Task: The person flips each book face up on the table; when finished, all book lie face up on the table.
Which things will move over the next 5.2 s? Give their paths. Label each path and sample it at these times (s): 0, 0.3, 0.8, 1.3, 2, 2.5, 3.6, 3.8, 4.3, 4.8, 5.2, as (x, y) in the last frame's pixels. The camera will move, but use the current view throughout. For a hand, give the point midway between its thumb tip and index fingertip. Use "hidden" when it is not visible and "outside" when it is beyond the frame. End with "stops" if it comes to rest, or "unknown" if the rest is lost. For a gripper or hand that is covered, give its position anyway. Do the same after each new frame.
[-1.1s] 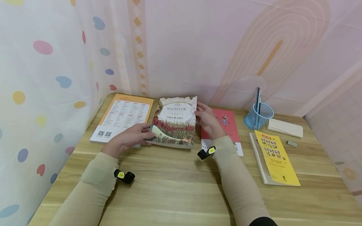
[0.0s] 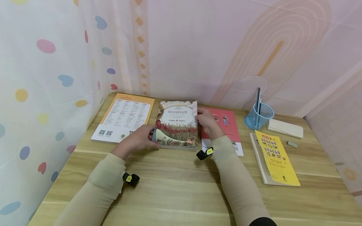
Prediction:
left hand: (152, 141) (150, 139) (149, 140) (150, 139) (149, 142) (148, 142) (183, 143) (191, 150) (195, 156) (195, 152) (195, 152)
right hand: (187, 112) (186, 113) (184, 117) (188, 122) (185, 124) (184, 124) (212, 107) (221, 108) (223, 111) stops

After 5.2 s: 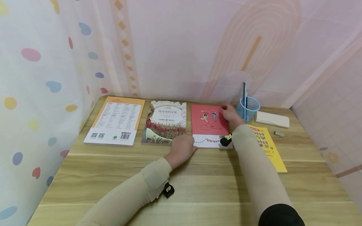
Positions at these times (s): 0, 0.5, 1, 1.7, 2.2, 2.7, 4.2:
left hand: (185, 149) (185, 149) (185, 150) (185, 149) (187, 149) (188, 145) (187, 140)
right hand: (212, 107) (213, 105) (216, 103) stops

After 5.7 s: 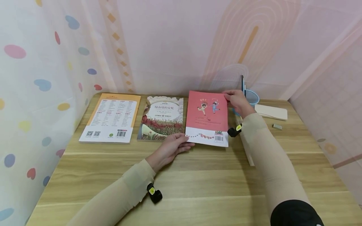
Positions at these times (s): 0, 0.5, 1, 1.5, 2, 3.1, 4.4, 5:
red book with cartoon children and white band: (207, 118) (205, 117) (203, 115) (200, 114) (201, 113) (199, 113) (201, 110) (203, 108)
left hand: (180, 137) (179, 132) (174, 126) (169, 122) (167, 120) stops

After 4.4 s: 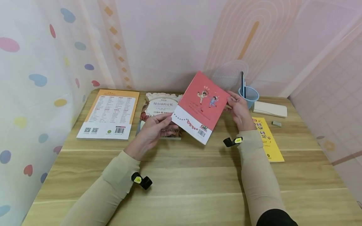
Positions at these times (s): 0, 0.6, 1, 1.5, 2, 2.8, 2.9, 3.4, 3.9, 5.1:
red book with cartoon children and white band: (201, 107) (202, 105) (203, 104) (203, 102) (204, 100) (205, 99) (205, 99) (205, 99) (206, 101) (210, 109)

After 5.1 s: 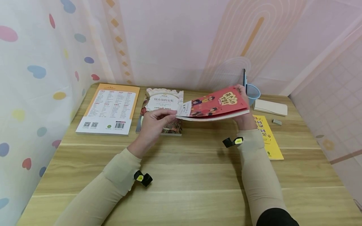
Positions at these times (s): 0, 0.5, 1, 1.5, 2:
red book with cartoon children and white band: (212, 105) (209, 103) (209, 101) (211, 100) (212, 98)
left hand: (168, 114) (166, 113) (164, 110) (166, 111) (161, 104)

